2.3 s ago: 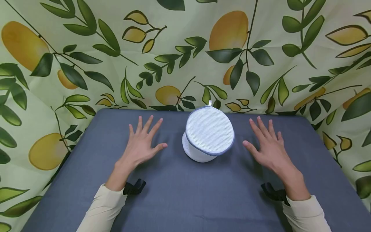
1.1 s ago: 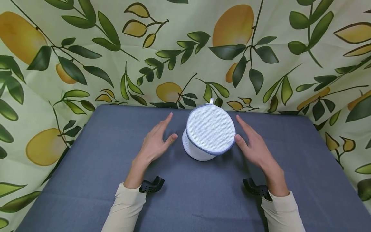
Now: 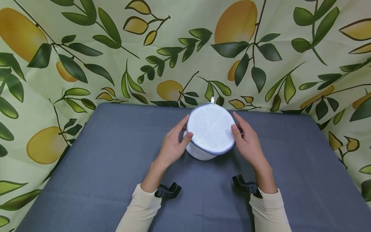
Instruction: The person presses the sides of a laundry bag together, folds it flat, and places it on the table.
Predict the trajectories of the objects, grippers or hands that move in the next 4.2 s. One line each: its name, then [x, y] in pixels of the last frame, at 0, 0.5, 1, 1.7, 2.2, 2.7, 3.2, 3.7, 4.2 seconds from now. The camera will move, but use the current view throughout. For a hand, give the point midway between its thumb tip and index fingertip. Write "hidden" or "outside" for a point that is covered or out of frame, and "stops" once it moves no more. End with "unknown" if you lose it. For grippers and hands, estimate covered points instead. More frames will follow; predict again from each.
right hand: [235, 119] [235, 121] [232, 123] [230, 124] [229, 126] [228, 127] stops

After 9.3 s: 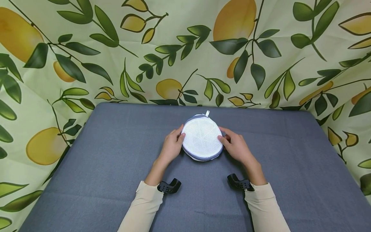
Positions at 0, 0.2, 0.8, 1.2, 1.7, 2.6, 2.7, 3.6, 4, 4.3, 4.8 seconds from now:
left hand: [185, 130] [185, 130] [185, 130] [185, 132] [191, 131] [199, 141] stops
right hand: [221, 133] [220, 133] [220, 133] [220, 133] [217, 132] [205, 139] unknown

